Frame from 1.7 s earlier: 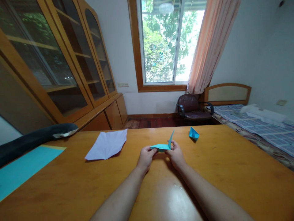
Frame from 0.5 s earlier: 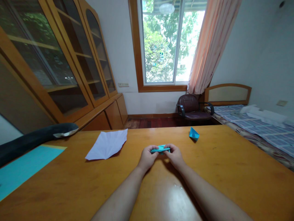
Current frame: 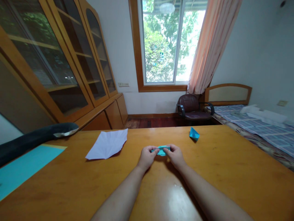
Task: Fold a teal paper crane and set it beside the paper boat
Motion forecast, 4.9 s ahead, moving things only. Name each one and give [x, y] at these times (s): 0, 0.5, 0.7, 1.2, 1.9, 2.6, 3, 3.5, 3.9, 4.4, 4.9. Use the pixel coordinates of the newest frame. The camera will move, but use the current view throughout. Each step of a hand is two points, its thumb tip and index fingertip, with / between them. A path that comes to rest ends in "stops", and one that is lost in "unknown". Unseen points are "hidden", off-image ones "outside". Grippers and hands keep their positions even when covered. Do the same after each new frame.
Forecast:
left hand: [159, 150]/[159, 150] [160, 149]/[158, 149] [158, 147]/[156, 145] [158, 148]/[154, 146] [160, 148]/[159, 144] [160, 148]/[159, 141] [160, 149]/[157, 140] [162, 153]/[162, 147] [164, 158]/[162, 145] stops
right hand: [163, 148]/[164, 150] [164, 148]/[165, 144] [163, 150]/[165, 150] [160, 153]/[163, 154] [162, 149]/[161, 145] [162, 150]/[161, 145] [162, 150]/[161, 145] [162, 150]/[161, 146] [162, 150]/[162, 146] [161, 154]/[161, 145] [161, 153]/[162, 145]

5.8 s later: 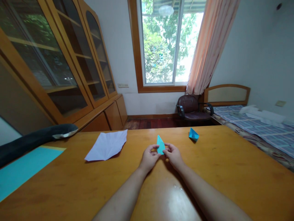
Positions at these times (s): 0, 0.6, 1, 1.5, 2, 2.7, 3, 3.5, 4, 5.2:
left hand: [162, 155]/[159, 147] [161, 153]/[157, 147] [160, 152]/[156, 147] [160, 152]/[157, 146] [161, 152]/[159, 149] [162, 153]/[162, 152] [161, 152]/[162, 151] [160, 152]/[160, 152] [159, 153]/[160, 152] [161, 154]/[160, 155]
right hand: [162, 151]/[162, 145] [163, 151]/[162, 143] [162, 151]/[161, 143] [162, 151]/[162, 141] [161, 152]/[162, 140] [161, 153]/[159, 151] [162, 153]/[160, 153] [162, 153]/[161, 151] [163, 152]/[163, 152] [162, 152]/[167, 150]

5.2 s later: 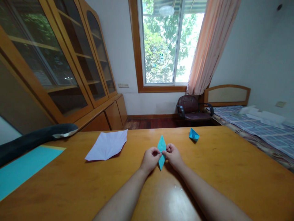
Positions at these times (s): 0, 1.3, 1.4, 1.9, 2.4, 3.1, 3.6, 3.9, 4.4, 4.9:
left hand: [161, 154]/[160, 155] [161, 151]/[157, 153] [161, 151]/[156, 152] [160, 150]/[158, 151] [158, 147]/[162, 151] [162, 150]/[161, 144] [160, 149]/[157, 142] [160, 149]/[156, 145] [160, 150]/[156, 143] [161, 150]/[161, 149]
right hand: [162, 152]/[167, 150] [160, 152]/[162, 156] [160, 152]/[162, 156] [161, 151]/[159, 151] [161, 151]/[157, 149] [161, 151]/[161, 142] [163, 151]/[162, 142] [162, 151]/[163, 145] [163, 152]/[165, 150] [162, 153]/[162, 151]

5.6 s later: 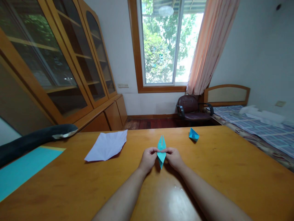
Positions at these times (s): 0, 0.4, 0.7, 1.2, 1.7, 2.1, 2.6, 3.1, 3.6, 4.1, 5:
left hand: [159, 153]/[160, 152] [158, 152]/[158, 152] [158, 152]/[158, 152] [157, 152]/[159, 151] [159, 152]/[158, 151] [159, 152]/[156, 153] [160, 152]/[156, 152] [159, 150]/[153, 151] [160, 151]/[154, 150] stops
right hand: [161, 154]/[160, 153] [163, 154]/[161, 154] [164, 155]/[162, 155] [164, 154]/[162, 155] [162, 152]/[166, 151] [161, 151]/[162, 149] [160, 153]/[161, 152] [159, 153]/[160, 153] [160, 152]/[163, 155] stops

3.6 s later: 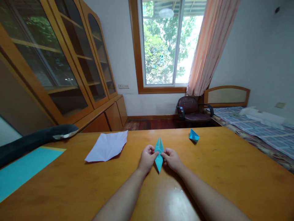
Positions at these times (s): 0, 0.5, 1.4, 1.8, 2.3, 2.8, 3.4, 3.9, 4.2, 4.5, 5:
teal folded paper crane: [159, 155] [159, 156] [158, 156] [160, 154] [160, 154] [161, 152] [161, 151] [161, 151] [158, 158] [156, 165] [157, 168]
left hand: [160, 152]/[154, 151] [162, 152]/[154, 151] [161, 152]/[153, 149] [160, 150]/[152, 149] [160, 151]/[152, 150] [158, 148]/[156, 150] [161, 150]/[159, 147] [160, 150]/[159, 148] [158, 149]/[158, 149] [162, 158]/[159, 152] [163, 165]/[161, 154]
right hand: [160, 153]/[163, 156] [159, 153]/[162, 156] [158, 153]/[162, 157] [161, 151]/[164, 155] [161, 151]/[164, 156] [163, 149]/[163, 154] [164, 148]/[165, 156] [162, 150]/[164, 156] [159, 155]/[163, 161] [157, 159]/[162, 164] [162, 156]/[162, 152]

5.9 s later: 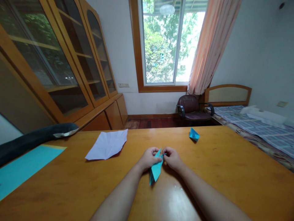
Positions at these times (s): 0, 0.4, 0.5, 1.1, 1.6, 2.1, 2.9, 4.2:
left hand: [162, 162]/[161, 154] [163, 160]/[161, 155] [163, 160]/[161, 155] [163, 158]/[161, 155] [164, 156]/[161, 156] stops

